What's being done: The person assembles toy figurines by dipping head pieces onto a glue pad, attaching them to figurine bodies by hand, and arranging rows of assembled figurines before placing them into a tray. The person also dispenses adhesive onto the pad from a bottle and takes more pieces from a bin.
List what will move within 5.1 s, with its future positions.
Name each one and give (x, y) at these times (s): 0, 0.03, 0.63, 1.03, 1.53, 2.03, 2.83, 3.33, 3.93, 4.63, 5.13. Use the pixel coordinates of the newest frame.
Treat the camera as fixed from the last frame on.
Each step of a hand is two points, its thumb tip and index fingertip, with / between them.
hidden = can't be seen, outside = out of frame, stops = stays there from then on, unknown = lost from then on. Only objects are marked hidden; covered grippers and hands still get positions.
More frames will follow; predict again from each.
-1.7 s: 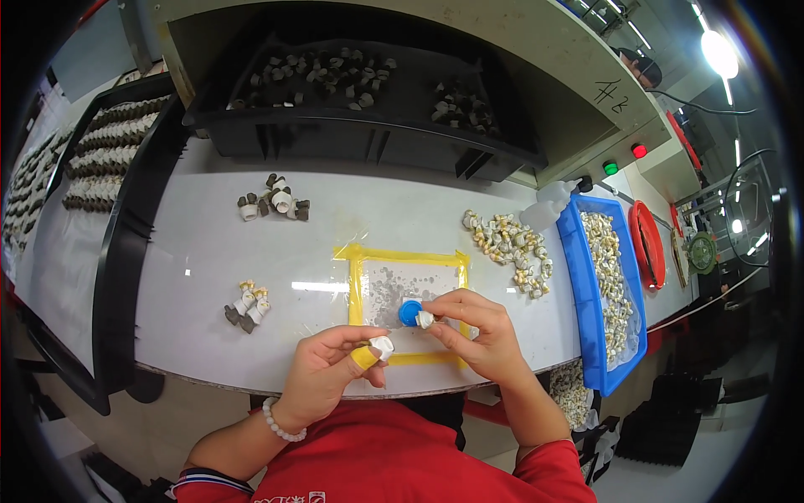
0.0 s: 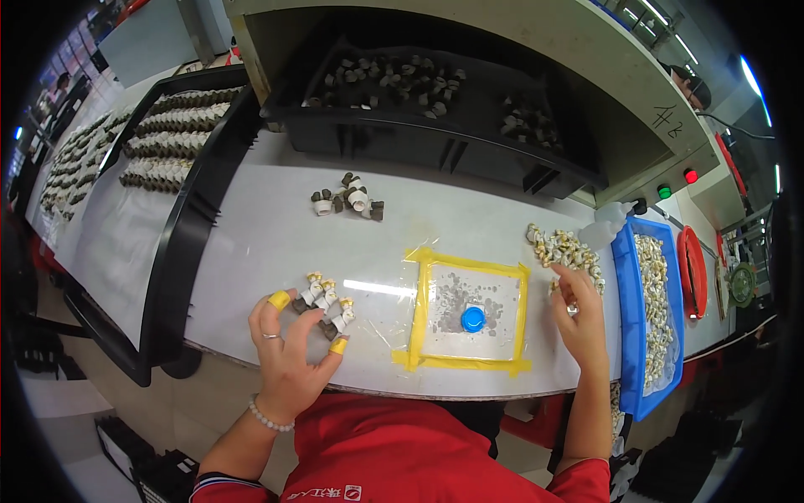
white and brown figurine body: (323, 202) (323, 202) (324, 206) (313, 216) (403, 338) (445, 351) (444, 349) (447, 347) (447, 357) (378, 353) (349, 333)
white and gold figurine head: hidden hidden (517, 325) (500, 323) (492, 325) (482, 328) (483, 316) (484, 331) (460, 354) (387, 336) (367, 319)
left hand: (330, 341)/(320, 316) (330, 339)/(319, 313) (309, 228)/(322, 192) (304, 231)/(305, 212) (398, 359)/(405, 324) (436, 368)/(439, 337) (435, 366)/(440, 337) (436, 366)/(440, 337) (431, 369)/(442, 349) (364, 373)/(377, 358) (329, 304)/(326, 276)
right hand: (555, 299)/(554, 281) (550, 305)/(549, 287) (518, 337)/(527, 319) (508, 330)/(508, 314) (483, 329)/(479, 317) (486, 338)/(485, 317) (490, 327)/(490, 310) (489, 340)/(488, 320) (465, 367)/(460, 346) (555, 275)/(563, 267) (551, 270)/(554, 259)

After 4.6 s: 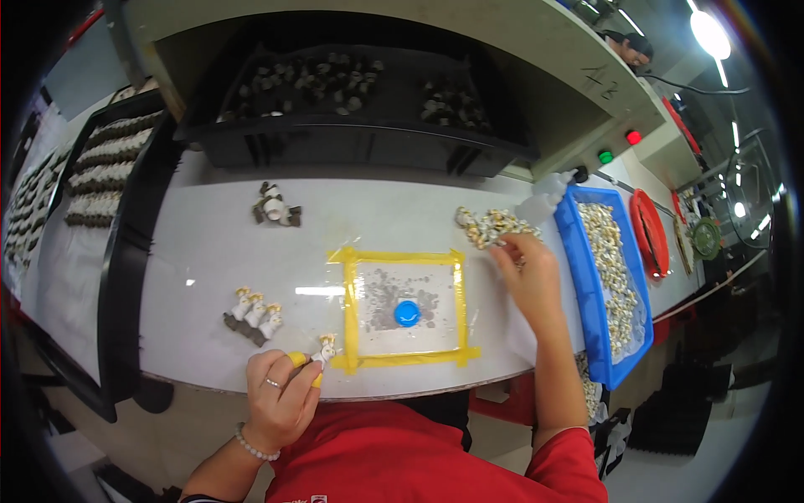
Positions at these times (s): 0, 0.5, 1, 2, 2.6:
white and brown figurine body: (319, 360) (283, 344) stops
white and gold figurine head: (327, 342) (301, 328) stops
white and brown figurine body: (274, 209) (274, 209) (264, 212) (350, 372) (389, 355)
white and gold figurine head: hidden (485, 252) (455, 290) (418, 313) (420, 314)
left hand: (311, 381)/(319, 365) (261, 318)/(251, 290) (259, 221)/(271, 194) (341, 391)/(350, 366) (384, 371)/(386, 342)
right hand: (495, 256)/(503, 247) (490, 252)/(492, 240) (472, 308)/(464, 293) (430, 325)/(423, 308) (429, 325)/(422, 306)

